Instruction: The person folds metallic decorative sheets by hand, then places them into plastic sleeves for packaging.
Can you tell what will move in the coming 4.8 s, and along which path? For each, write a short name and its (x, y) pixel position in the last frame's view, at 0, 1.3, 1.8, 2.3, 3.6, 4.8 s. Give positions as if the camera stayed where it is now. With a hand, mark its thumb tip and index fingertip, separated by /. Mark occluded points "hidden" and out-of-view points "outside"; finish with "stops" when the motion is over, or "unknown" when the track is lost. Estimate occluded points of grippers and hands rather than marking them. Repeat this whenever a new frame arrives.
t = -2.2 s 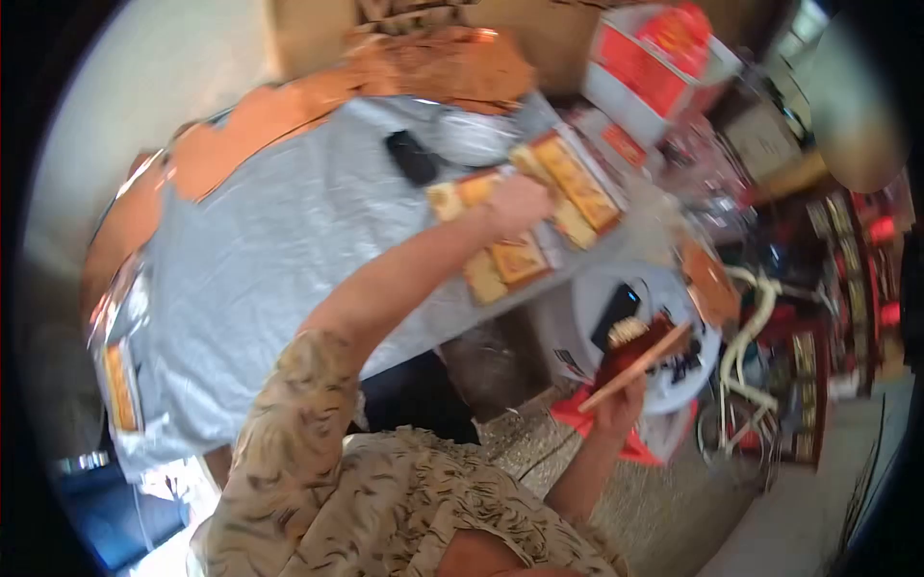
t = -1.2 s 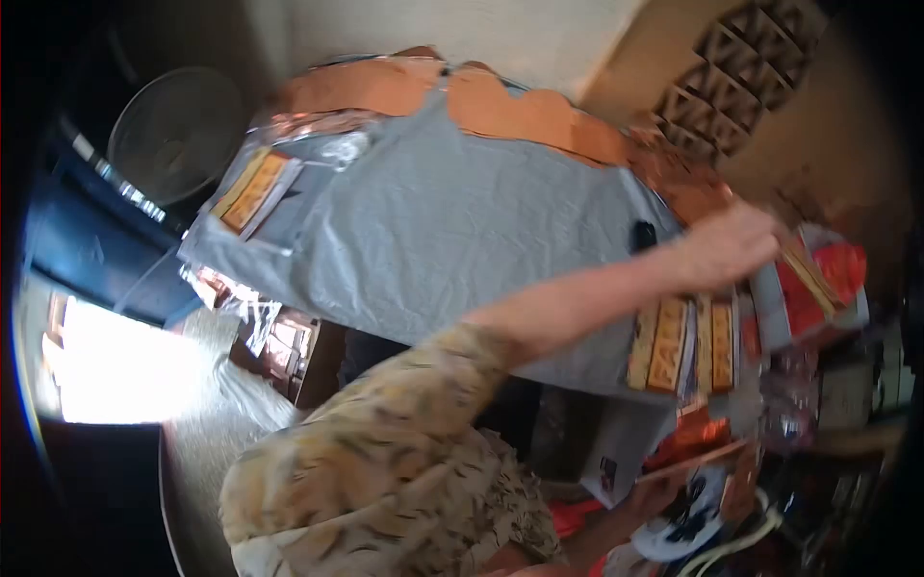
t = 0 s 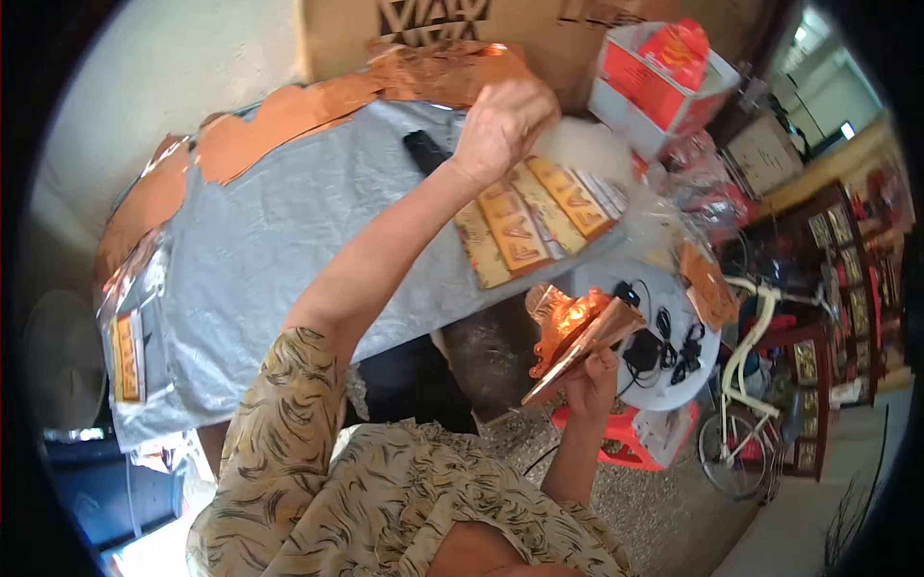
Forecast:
folded copper foil balloon sheets: (580, 338) (295, 246) (316, 261) (266, 290) (266, 300) (260, 300)
FALL printed card with plain gray back: (583, 149) (279, 302) stops
small white ribbon coil: hidden (153, 287) (252, 298) (252, 298) hidden hidden
left hand: (551, 120)/(549, 117) (141, 280)/(140, 279) (247, 324)/(238, 298) (214, 328)/(229, 309) (256, 321)/(258, 317) (267, 339)/(248, 281)
right hand: (596, 364)/(585, 334) (313, 261)/(302, 252) (341, 271)/(326, 260) (308, 286)/(293, 273) (289, 293)/(297, 293) (286, 322)/(267, 275)

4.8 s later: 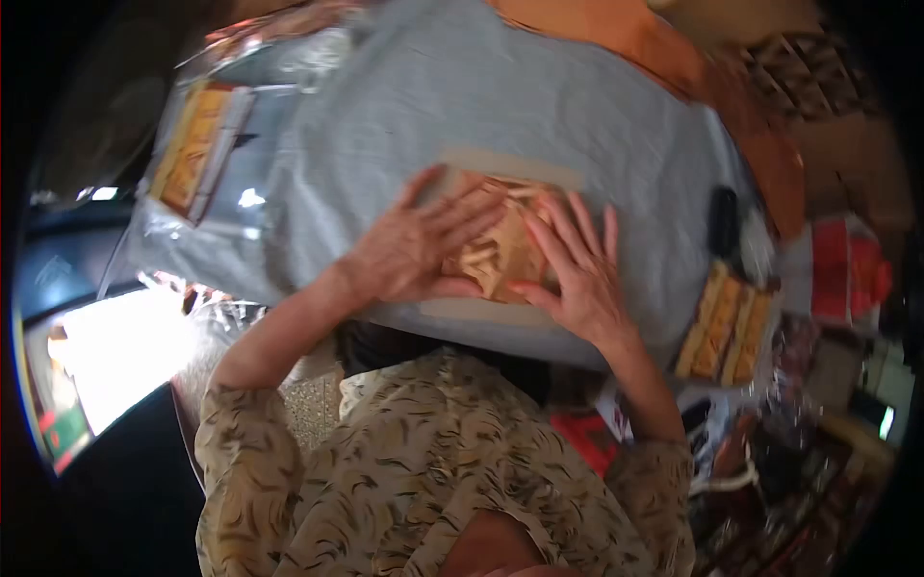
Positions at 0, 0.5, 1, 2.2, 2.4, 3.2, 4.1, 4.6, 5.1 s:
folded copper foil balloon sheets: (501, 239) (481, 253) (485, 249) (506, 250) (517, 249) hidden hidden (505, 247) (492, 253)
left hand: (477, 293)/(501, 203) (465, 309)/(479, 190) (453, 311)/(452, 182) unknown

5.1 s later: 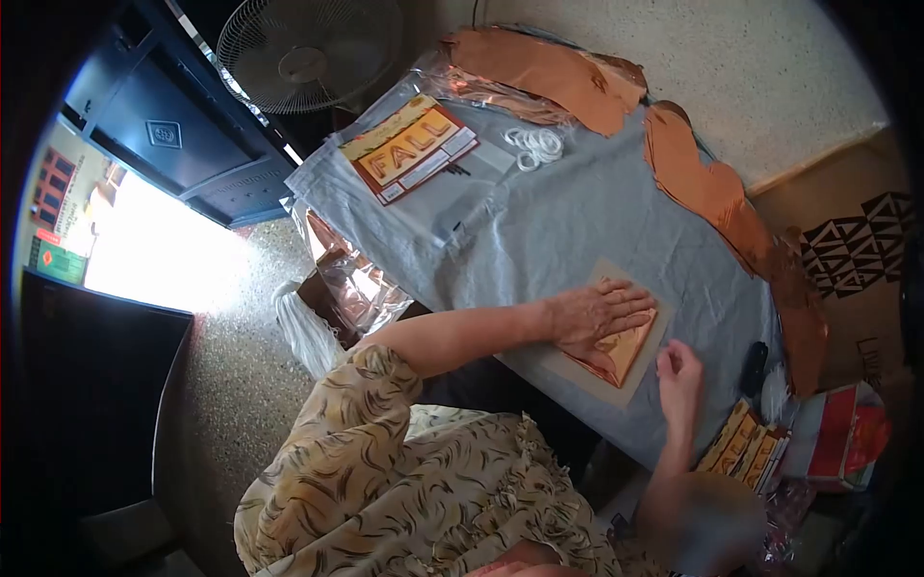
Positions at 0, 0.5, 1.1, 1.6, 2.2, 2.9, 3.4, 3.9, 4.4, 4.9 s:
folded copper foil balloon sheets: (614, 336) (611, 337) (624, 332) (679, 378) (619, 386) (612, 385) (554, 347) (506, 170) (564, 169) (599, 197)
FALL printed card with plain gray back: (609, 335) (612, 336) (620, 337) (640, 361) (612, 386) (600, 379) (554, 346) (513, 177) (564, 175) hidden
left hand: (610, 374)/(653, 313) (608, 376)/(648, 311) (625, 306)/(627, 257) (655, 331)/(650, 354) (705, 296)/(708, 291) (641, 336)/(666, 336) (414, 297)/(429, 284) (286, 172)/(287, 172) (339, 121)/(339, 119) (347, 109)/(343, 101)
right hand: (667, 352)/(674, 342) (654, 346)/(650, 343) (646, 355)/(647, 345) (668, 366)/(661, 340) (637, 412)/(636, 402) (635, 407)/(633, 394) (575, 373)/(571, 362) (516, 189)/(520, 181) (561, 194)/(555, 191) (599, 206)/(595, 202)

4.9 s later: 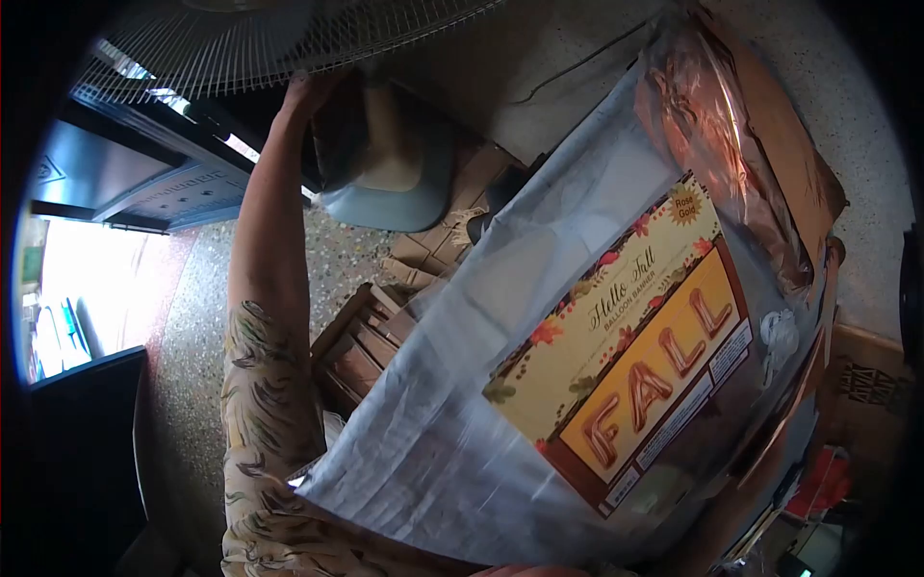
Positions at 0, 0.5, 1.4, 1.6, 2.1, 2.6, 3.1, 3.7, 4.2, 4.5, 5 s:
folded copper foil balloon sheets: (787, 404) (779, 437) (775, 452) (777, 451) (779, 407) (774, 436) (773, 443) (771, 451) (776, 399) (759, 376) (762, 382)
FALL printed card with plain gray back: hidden hidden hidden hidden (783, 403) hidden hidden hidden (772, 399) (743, 368) (758, 383)
left hand: (349, 65)/(339, 48) (339, 63)/(327, 46) (340, 57)/(327, 39) (341, 60)/(326, 43) (343, 60)/(326, 41) (345, 59)/(327, 42) (346, 59)/(324, 36) (359, 60)/(335, 35) (356, 72)/(347, 52) (328, 198)/(320, 186) (272, 387)/(263, 359)
right hand: (788, 427)/(777, 398) (777, 437)/(765, 435) (755, 454)/(736, 456) (765, 431)/(743, 426) (780, 399)/(770, 401) (760, 431)/(696, 516) (758, 441)/(692, 507) (771, 435)/(760, 415) (768, 424)/(764, 401) (764, 412)/(763, 393) (770, 416)/(768, 394)

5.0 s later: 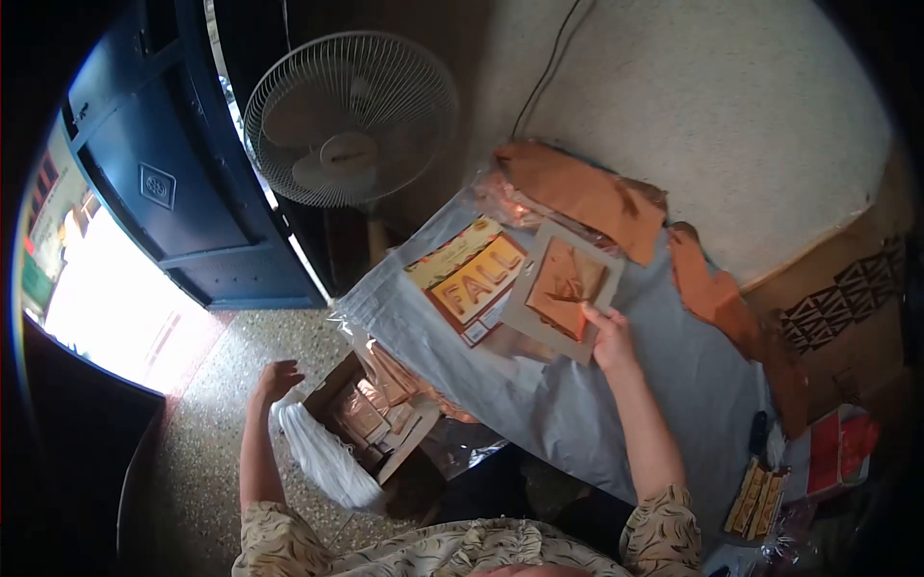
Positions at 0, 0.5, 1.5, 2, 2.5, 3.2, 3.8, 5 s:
folded copper foil balloon sheets: (566, 288) (635, 319) (630, 298) (627, 298) (627, 296) (616, 294) (654, 308) (680, 321)
FALL printed card with plain gray back: (563, 290) (631, 322) (629, 297) (628, 297) (624, 298) (609, 300) (641, 327) (669, 331)
left hand: (302, 372)/(298, 360) (297, 362)/(295, 348) outside outside outside (295, 308)/(300, 303) (356, 235)/(357, 226) (365, 197)/(348, 182)
right hand: (588, 307)/(585, 300) (649, 339)/(646, 331) (648, 317)/(643, 316) (644, 319)/(641, 317) (642, 317)/(641, 319) (629, 316)/(627, 309) (646, 353)/(653, 335) (674, 351)/(671, 347)

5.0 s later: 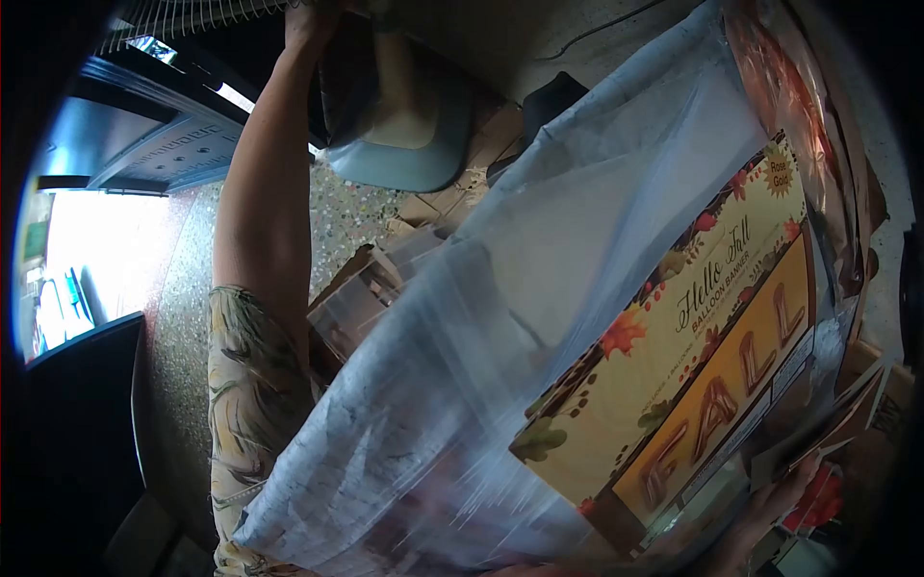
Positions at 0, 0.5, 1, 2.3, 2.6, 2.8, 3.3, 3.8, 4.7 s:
folded copper foil balloon sheets: (834, 426) (833, 424) (832, 427) (834, 420) (834, 419) (831, 418) (828, 419) (829, 423) (817, 407)
left hand: outside outside outside outside outside (350, 3)/outside outside outside (274, 395)/(262, 366)
right hand: (810, 463)/(807, 438) (808, 461)/(811, 436) (811, 464)/(813, 438) (812, 458)/(811, 435) (813, 455)/(811, 433) (811, 451)/(809, 433) (811, 455)/(807, 441) (811, 458)/(806, 437) (810, 445)/(813, 419)

